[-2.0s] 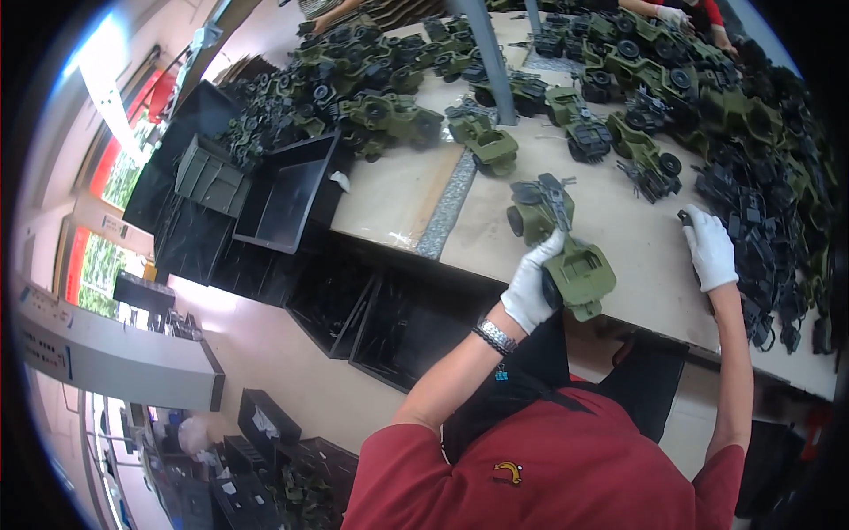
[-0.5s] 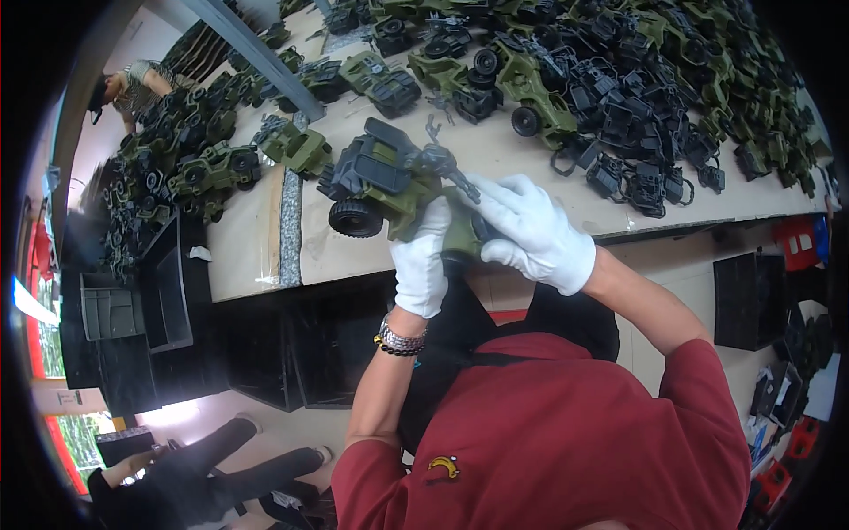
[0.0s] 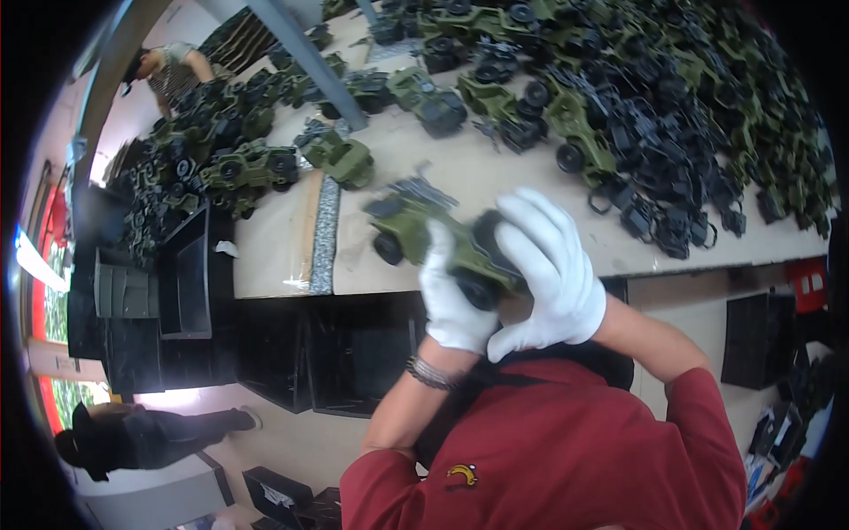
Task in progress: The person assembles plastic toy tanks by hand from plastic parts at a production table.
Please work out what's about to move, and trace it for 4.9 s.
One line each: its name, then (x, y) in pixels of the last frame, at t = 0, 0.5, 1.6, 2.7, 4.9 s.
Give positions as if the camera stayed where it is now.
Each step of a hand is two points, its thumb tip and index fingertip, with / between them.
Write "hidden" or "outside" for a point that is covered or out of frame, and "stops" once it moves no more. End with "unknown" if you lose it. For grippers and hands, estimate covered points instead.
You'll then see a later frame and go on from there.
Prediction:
green toy military vehicle: (444, 241) (322, 241) hidden hidden hidden
green toy military vehicle: (338, 156) (338, 156) (402, 225) (431, 243) (140, 153)
green toy military vehicle: (578, 132) (578, 132) (578, 132) (578, 132) (557, 116)
black plastic rack part: (494, 238) (362, 210) hidden hidden hidden
left hand: (431, 221)/(480, 212) (289, 219)/(340, 203) (392, 206)/(419, 201) (436, 227)/(449, 218) (116, 154)/(142, 157)
right hand: (491, 343)/(500, 228) (399, 272)/(392, 182) (535, 236)/(528, 200) (506, 222)/(509, 191) (571, 152)/(595, 137)

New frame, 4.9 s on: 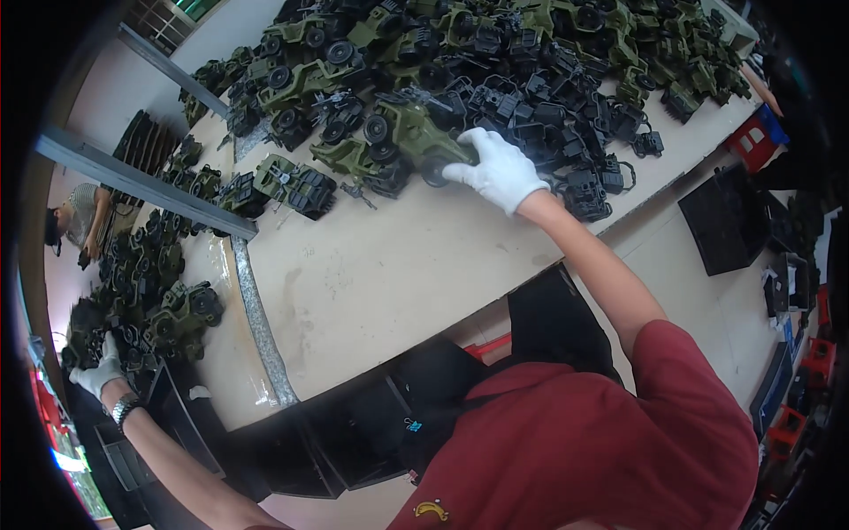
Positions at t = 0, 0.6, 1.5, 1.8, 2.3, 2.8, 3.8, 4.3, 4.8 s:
green toy military vehicle: (419, 139) (383, 239) (374, 318) (375, 319) (337, 338) (335, 344) (375, 359) (85, 345) hidden
black plastic rack part: hidden (546, 202) (546, 202) (426, 228) (397, 258) (409, 327) (405, 329) hidden hidden
left hand: (72, 351)/(93, 340) (352, 235)/(397, 207) (350, 310)/(373, 283) (350, 316)/(375, 288) (318, 333)/(330, 305) (356, 330)/(340, 309) (367, 340)/(401, 308) (66, 372)/(76, 333) (281, 210)/(280, 223)
right hand: (445, 172)/(467, 139) (421, 275)/(427, 224) (437, 210)/(426, 175) (454, 231)/(410, 229) (419, 265)/(375, 246) (408, 349)/(373, 294) (426, 400)/(403, 319) (470, 239)/(463, 178) (465, 254)/(449, 221)

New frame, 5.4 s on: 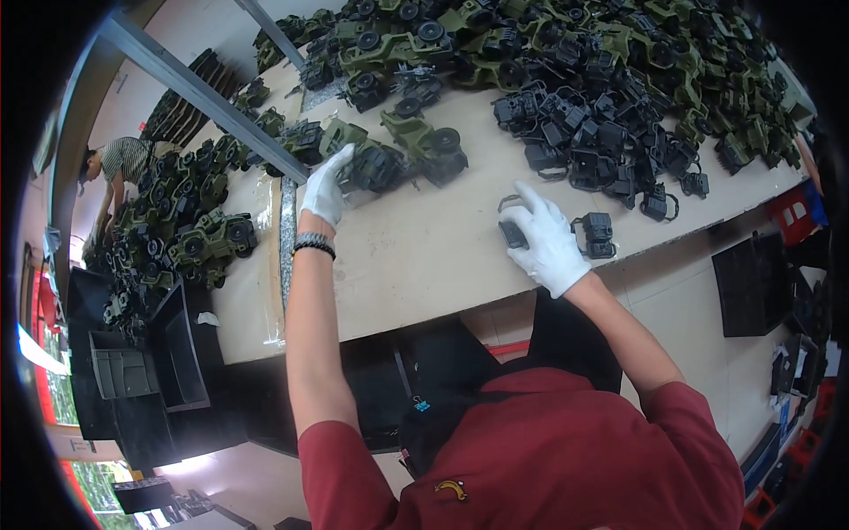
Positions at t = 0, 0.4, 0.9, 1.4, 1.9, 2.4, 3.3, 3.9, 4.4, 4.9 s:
green toy military vehicle: (361, 159) (336, 206) (358, 266) (346, 255) (375, 271) (377, 293) (390, 294) (295, 280) (217, 189) hidden
green toy military vehicle: (427, 146) (427, 146) (427, 146) (427, 146) (427, 146) (427, 146) (427, 146) (427, 146) (423, 152) (473, 361)
black plastic rack part: (515, 225) (526, 232) (422, 242) (395, 241) (453, 268) (462, 285) (454, 285) (323, 246) hidden hidden
left hand: (347, 147)/(353, 148) (308, 215)/(314, 212) (292, 273)/(287, 274) (355, 254)/(347, 241) (394, 257)/(374, 240) (404, 278)/(372, 260) (370, 278)/(393, 257) (257, 269)/(288, 254) (197, 179)/(209, 177) (458, 377)/(499, 329)
right hand: (514, 247)/(509, 215) (516, 254)/(522, 226) (418, 265)/(395, 205) (399, 262)/(374, 226) (455, 288)/(432, 234) (457, 308)/(431, 255) (452, 351)/(426, 252) (422, 245)/(426, 148) (448, 173)/(430, 136) (562, 295)/(543, 238)

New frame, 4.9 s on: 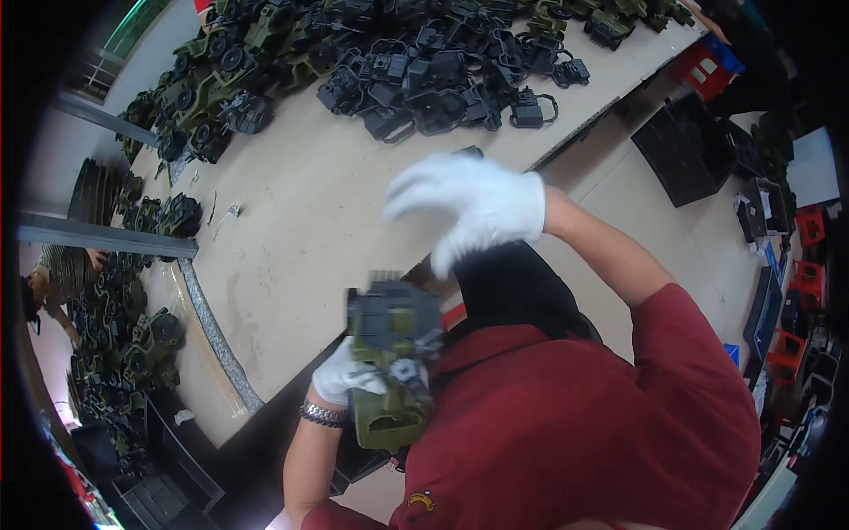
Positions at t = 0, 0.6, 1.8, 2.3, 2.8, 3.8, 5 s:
green toy military vehicle: (391, 360) (301, 301) (301, 301) (286, 308) (73, 356) hidden hidden
green toy military vehicle: hidden hidden (204, 98) (204, 98) (212, 100) (301, 284) (273, 316)
black plastic rack part: (467, 156) (376, 278) (322, 301) (267, 294) (62, 374) hidden hidden
black plastic rack part: hidden hidden hidden hidden hidden (344, 98) (335, 282)
left hand: (377, 386)/(408, 315) (301, 292)/(303, 267) (286, 293)/(311, 259) (282, 306)/(308, 271) (76, 389)/(94, 374) (284, 277)/(294, 258) (283, 311)/(268, 291)
right hand: (449, 258)/(402, 209) (389, 302)/(340, 246) (392, 373)/(313, 254) (311, 346)/(264, 275) (239, 87)/(232, 61) (352, 103)/(330, 93) (338, 317)/(297, 265)

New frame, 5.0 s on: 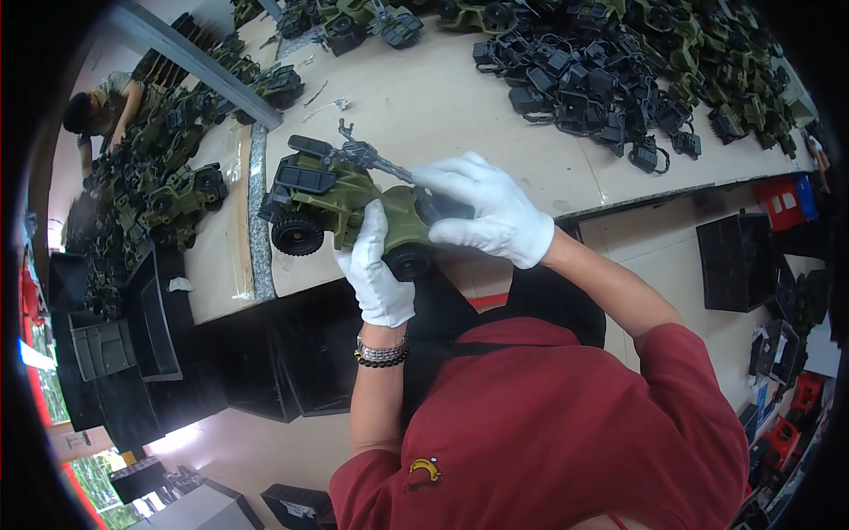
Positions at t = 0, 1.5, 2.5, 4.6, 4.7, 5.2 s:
green toy military vehicle: (358, 212) (340, 195) (350, 181) hidden hidden hidden
green toy military vehicle: hidden (292, 308) (292, 308) (255, 233) (134, 219) (176, 204)
green toy military vehicle: hidden hidden hidden (309, 49) (393, 82) (424, 131)
green toy military vehicle: (186, 195) (186, 195) (186, 195) (186, 195) (186, 195) (204, 196)
black plastic rack part: (444, 208) (373, 213) (383, 172) hidden hidden hidden
left hand: (374, 210)/(363, 187) (350, 178)/(379, 168) (350, 159)/(388, 151) (270, 211)/(296, 206) (116, 209)/(147, 189) (211, 179)/(168, 231)
right hand: (431, 242)/(413, 176) (367, 260)/(359, 193) (393, 220)/(372, 178) (331, 31)/(354, 14) (429, 59)/(446, 49) (450, 173)/(475, 119)

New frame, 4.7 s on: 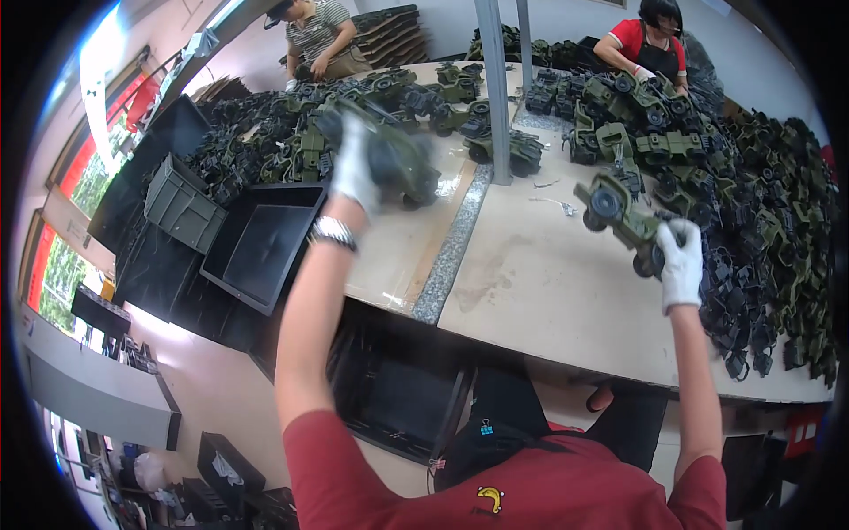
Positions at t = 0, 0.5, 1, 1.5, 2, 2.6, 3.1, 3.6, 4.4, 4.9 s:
green toy military vehicle: (378, 148) (389, 168) (372, 133) hidden hidden hidden hidden hidden hidden hidden
green toy military vehicle: (630, 225) (623, 272) (627, 289) (626, 297) (610, 270) (594, 378) (599, 352) (577, 328) (570, 326) (573, 316)
black plastic rack part: hidden hidden hidden hidden hidden hidden hidden (676, 298) (630, 323) (635, 354)
left hand: (362, 122)/(388, 134) (429, 175)/(357, 181) (389, 128)/(332, 145) (355, 123)/(326, 132) (456, 208)/(448, 192) (573, 335)/(630, 382) (583, 331)/(626, 331) (564, 310)/(593, 309) (577, 320)/(578, 303) (598, 332)/(587, 311)
right hand: (664, 229)/(673, 226) (626, 315)/(658, 285) (615, 347)/(654, 306) (615, 355)/(651, 310) (612, 307)/(641, 288) (637, 388)/(646, 356) (681, 330)/(706, 296) (679, 312)/(683, 289) (639, 341)/(618, 312) (621, 376)/(627, 323)

